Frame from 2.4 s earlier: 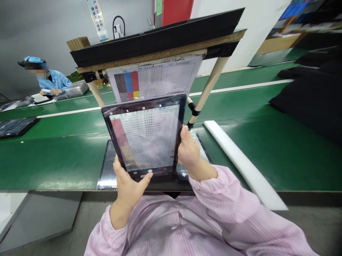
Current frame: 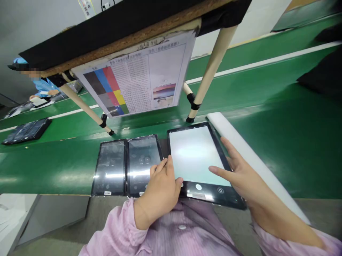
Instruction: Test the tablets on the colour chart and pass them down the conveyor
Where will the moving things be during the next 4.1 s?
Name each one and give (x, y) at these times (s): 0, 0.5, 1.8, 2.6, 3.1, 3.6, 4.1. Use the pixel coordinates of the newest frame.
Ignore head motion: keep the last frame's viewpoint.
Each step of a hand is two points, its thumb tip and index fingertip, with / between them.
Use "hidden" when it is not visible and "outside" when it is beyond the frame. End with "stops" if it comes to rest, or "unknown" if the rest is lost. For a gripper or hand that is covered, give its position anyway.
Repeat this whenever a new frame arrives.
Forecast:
black tablet in plastic film: (200, 162) (134, 155) (125, 156) (195, 162) (189, 162) (188, 160) (188, 160)
left hand: (179, 177)/(172, 156) (145, 188)/(110, 167) (104, 185)/(96, 167) (160, 169)/(156, 154) (170, 185)/(162, 159) (141, 169)/(143, 159) (107, 169)/(108, 161)
right hand: (205, 161)/(222, 135) (186, 146)/(158, 142) (167, 150)/(143, 146) (256, 133)/(223, 117) (216, 139)/(209, 128) (197, 158)/(186, 149) (178, 163)/(169, 154)

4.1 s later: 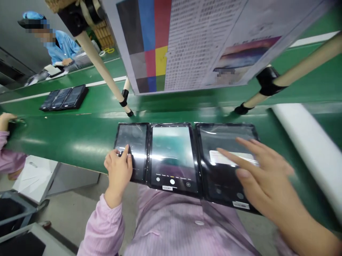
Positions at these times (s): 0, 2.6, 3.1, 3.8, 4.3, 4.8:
black tablet in plastic film: (50, 100) (50, 100) (61, 89) (44, 118) (21, 156) (81, 141)
black tablet in plastic film: (62, 98) (62, 98) (73, 88) (55, 130) (62, 162) (110, 150)
black tablet in plastic film: (76, 96) (76, 96) (87, 85) (68, 144) (109, 176) (155, 161)
flat black tray: (64, 102) (64, 102) (76, 90) (65, 137) (85, 171) (125, 157)
left hand: (126, 155)/(127, 146) (90, 101)/(93, 103) (91, 93)/(94, 96) (75, 157)/(74, 157) (85, 175)/(96, 174) (73, 149)/(82, 143)

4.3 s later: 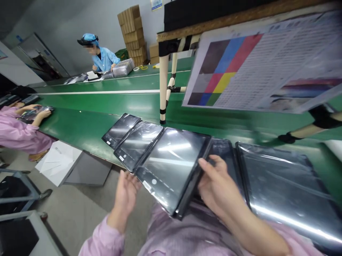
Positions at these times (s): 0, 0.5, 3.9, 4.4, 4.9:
black tablet in plastic film: (121, 131) (132, 134) (168, 152) (168, 158) (167, 150)
black tablet in plastic film: (139, 144) (155, 148) (222, 171) stops
black tablet in plastic film: (173, 168) (200, 167) (310, 197) stops
flat black tray: (154, 158) (167, 158) (230, 179) stops
long white foam strip: (336, 149) (336, 149) (268, 169) hidden hidden
left hand: (123, 167)/(132, 169) (106, 141)/(114, 138) (138, 169)/(145, 164) (150, 125)/(156, 130) (153, 121)/(154, 124)
right hand: (199, 157)/(210, 155) (252, 151)/(236, 146) (287, 184)/(258, 162) unknown

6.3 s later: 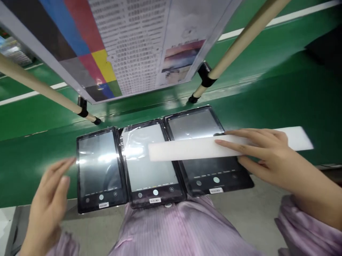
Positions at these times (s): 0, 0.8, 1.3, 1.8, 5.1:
black tablet in plastic film: (100, 169) (100, 169) (100, 169) (100, 169) (86, 176)
long white foam strip: (230, 145) (250, 142) (248, 142) (322, 145) (250, 139)
right hand: (238, 150)/(216, 143) (255, 147)/(235, 141) (256, 147)/(235, 135) (337, 148)/(306, 141) (191, 204)/(174, 186)

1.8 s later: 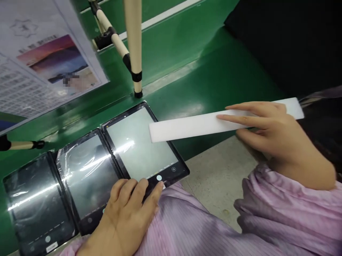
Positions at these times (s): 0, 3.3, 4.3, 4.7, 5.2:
black tablet in plastic film: (37, 206) (25, 219) (19, 205) (17, 205) (35, 180)
long white foam strip: (227, 120) (184, 125) stops
left hand: (151, 199)/(161, 185) outside (62, 255)/outside (65, 246)/outside (70, 224)/outside
right hand: (234, 121)/(217, 119) (99, 233)/(88, 216) outside/(54, 234) outside/(56, 237) (68, 217)/(70, 201)

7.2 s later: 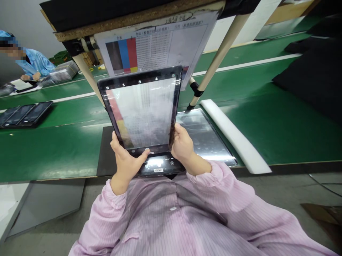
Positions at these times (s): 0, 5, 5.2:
black tablet in plastic film: (143, 112) (155, 139) (157, 143)
right hand: (174, 121)/(162, 125) (176, 79)/(176, 84) (176, 79)/(176, 84)

